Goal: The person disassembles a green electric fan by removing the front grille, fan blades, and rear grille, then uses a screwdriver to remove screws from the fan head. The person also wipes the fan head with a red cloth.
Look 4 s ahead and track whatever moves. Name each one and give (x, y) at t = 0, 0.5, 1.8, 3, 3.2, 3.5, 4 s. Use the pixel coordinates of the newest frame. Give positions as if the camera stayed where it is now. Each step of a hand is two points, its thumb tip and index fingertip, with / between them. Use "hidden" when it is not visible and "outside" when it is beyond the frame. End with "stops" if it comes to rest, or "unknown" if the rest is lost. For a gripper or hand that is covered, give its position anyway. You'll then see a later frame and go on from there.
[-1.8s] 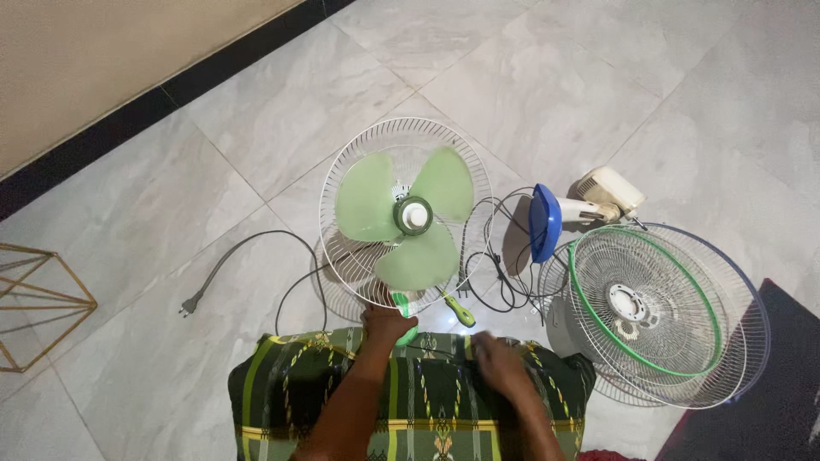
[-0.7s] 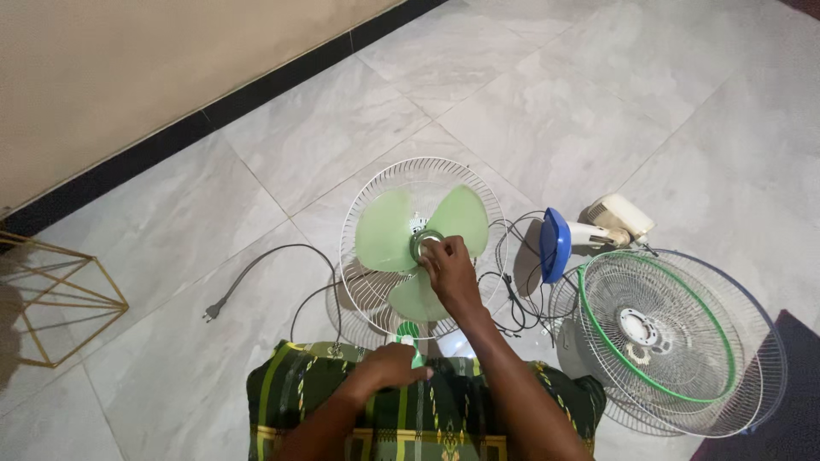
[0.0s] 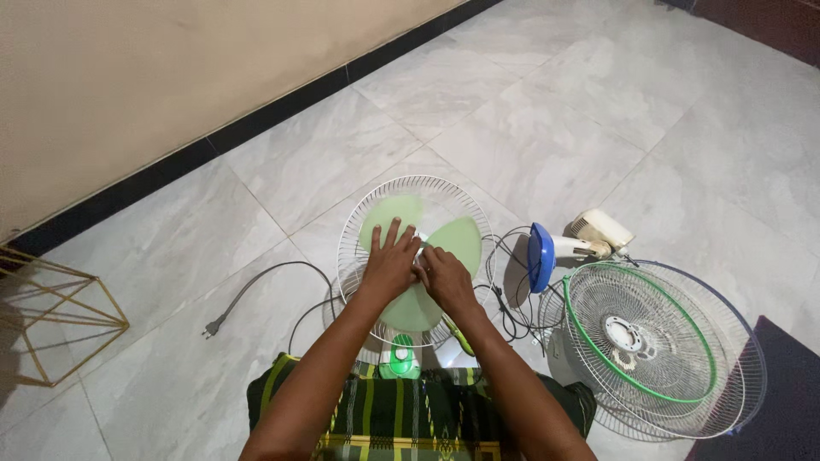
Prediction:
right hand: (416, 270)/(426, 258) (420, 267)/(428, 253) (427, 267)/(424, 260) (419, 266)/(428, 256) (418, 252)/(435, 250) (421, 273)/(426, 247) (421, 253)/(439, 261)

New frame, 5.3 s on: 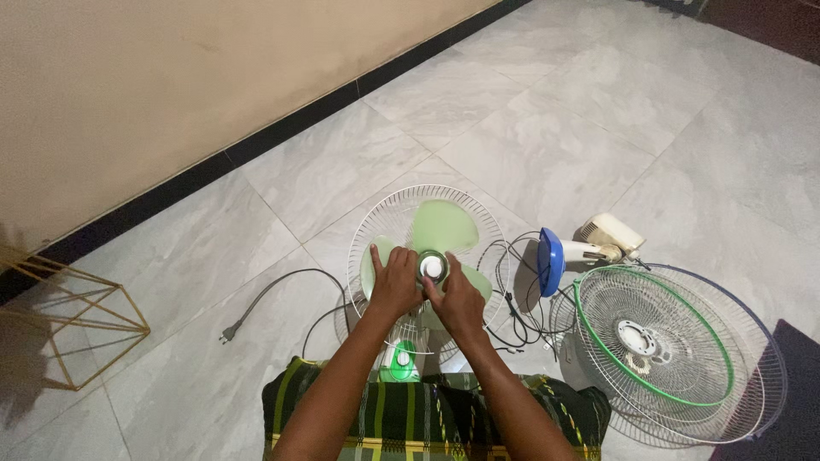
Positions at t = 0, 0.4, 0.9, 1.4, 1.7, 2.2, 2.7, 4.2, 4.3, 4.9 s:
green three-blade fan propeller: (432, 266) (432, 266) (429, 267) (429, 266) (430, 265) (430, 269) (426, 268) (437, 271) (439, 267) (471, 255)
left hand: (427, 282)/(415, 258) (425, 281)/(415, 260) (428, 291)/(414, 261) (426, 285)/(415, 261) (431, 290)/(415, 262) (432, 290)/(415, 259) (417, 350)/(408, 337) (413, 360)/(405, 344) (416, 357)/(406, 345) (415, 324)/(415, 290)
right hand: (424, 282)/(448, 259) (424, 283)/(437, 262) (432, 266)/(441, 275) (423, 280)/(436, 258) (426, 272)/(447, 259) (448, 277)/(455, 260) (449, 273)/(450, 273) (460, 279)/(461, 280) (462, 277)/(461, 278) (489, 270)/(487, 270)

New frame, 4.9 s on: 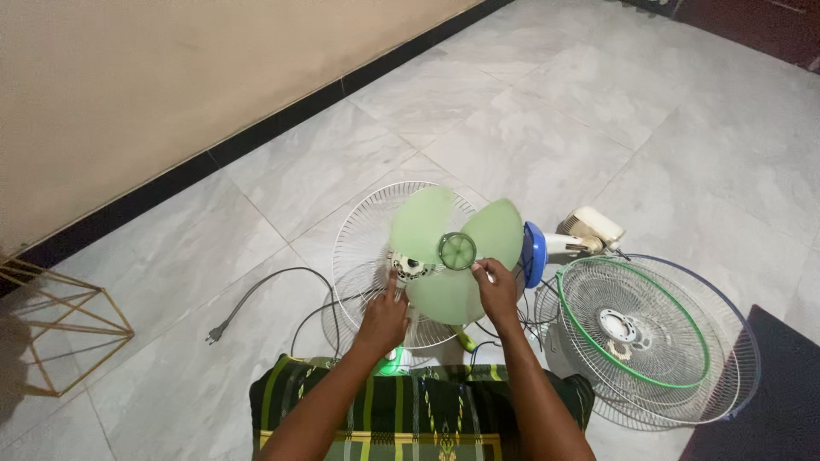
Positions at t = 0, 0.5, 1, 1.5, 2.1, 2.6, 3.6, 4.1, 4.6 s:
green three-blade fan propeller: (456, 251) (524, 250) (622, 283) (614, 309) stops
left hand: (405, 321)/(404, 288) (411, 323)/(411, 283) (412, 323)/(411, 282) (411, 324)/(411, 282) (411, 324)/(411, 283) (411, 323)/(411, 283) (410, 323)/(412, 281) (406, 324)/(406, 294) (391, 309)/(384, 279)
right hand: (474, 266)/(473, 267) (539, 267)/(538, 272) (627, 300)/(626, 307) (623, 322)/(622, 332) (613, 316)/(619, 330) (618, 333)/(613, 337) (592, 292)/(602, 277) (407, 283)/(421, 251) (402, 282)/(413, 256)

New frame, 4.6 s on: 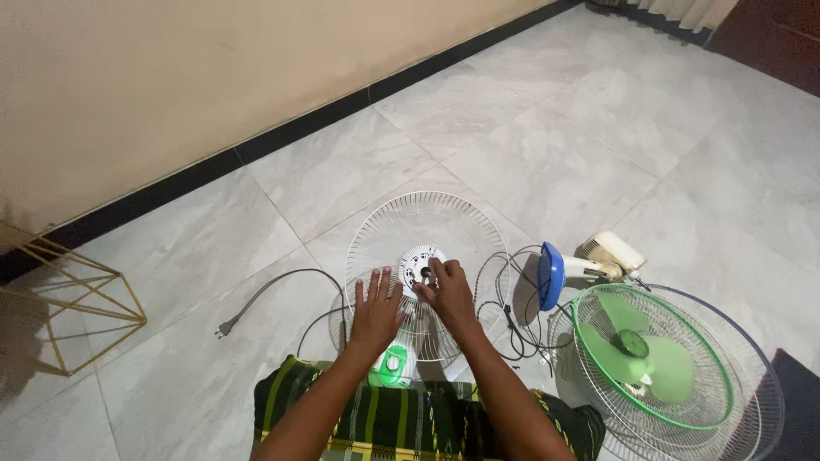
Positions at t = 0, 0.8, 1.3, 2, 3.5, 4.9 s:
left hand: (403, 315)/(397, 284) (363, 260)/(345, 235) (355, 260)/(351, 252) stops
right hand: (416, 289)/(430, 263) (413, 288)/(428, 262) (418, 291)/(419, 268) (427, 289)/(436, 264) (441, 282)/(446, 256) (454, 280)/(459, 249)

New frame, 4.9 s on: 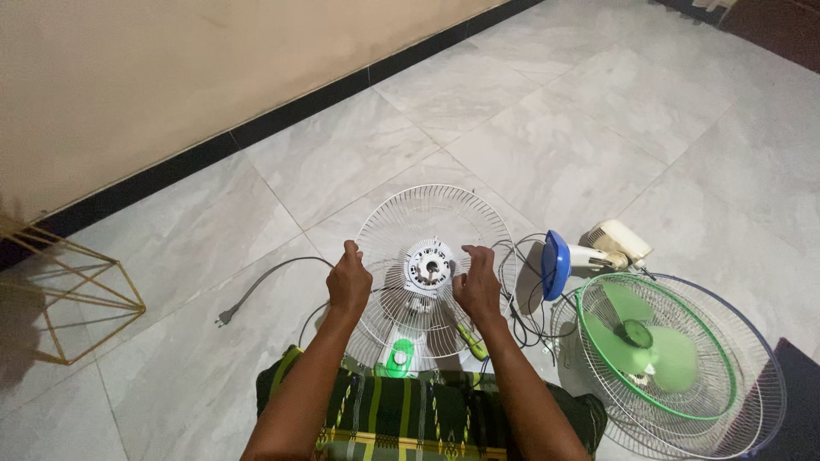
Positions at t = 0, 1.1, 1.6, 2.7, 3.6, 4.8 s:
white grille lock nut: (432, 266) (432, 267) (434, 267) (434, 269) (635, 342) (636, 345)
left hand: (360, 257)/(354, 250) (360, 260)/(355, 251) (361, 259)/(356, 253) (364, 260)/(358, 253) (358, 259)/(352, 254) (395, 308)/(403, 310)
right hand: (461, 275)/(467, 243) (457, 276)/(467, 247) (437, 285)/(459, 256) (433, 286)/(435, 254) (617, 349)/(650, 343) (496, 307)/(503, 290)

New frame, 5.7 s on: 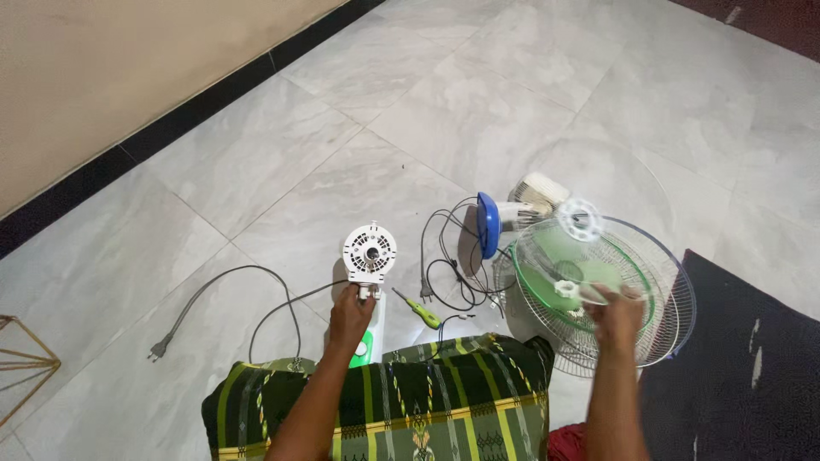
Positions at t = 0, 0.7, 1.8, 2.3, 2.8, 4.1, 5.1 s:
white wire rear grille: (583, 220) (588, 271) (581, 274) stops
white and green fan body: (369, 293) (369, 294) (362, 293) (355, 298) (359, 297) (343, 290) (340, 283)
left hand: (371, 297)/(361, 290) (370, 301)/(361, 292) (359, 300)/(351, 288) (347, 294)/(343, 280) (347, 283)/(344, 272) (320, 290)/(324, 287) (345, 281)/(330, 282)
right hand: (601, 288)/(618, 283) (617, 312)/(623, 316) (471, 289)/(474, 276) (390, 301)/(395, 279) (384, 312)/(391, 293) (365, 290)/(392, 270) (358, 290)/(385, 263)

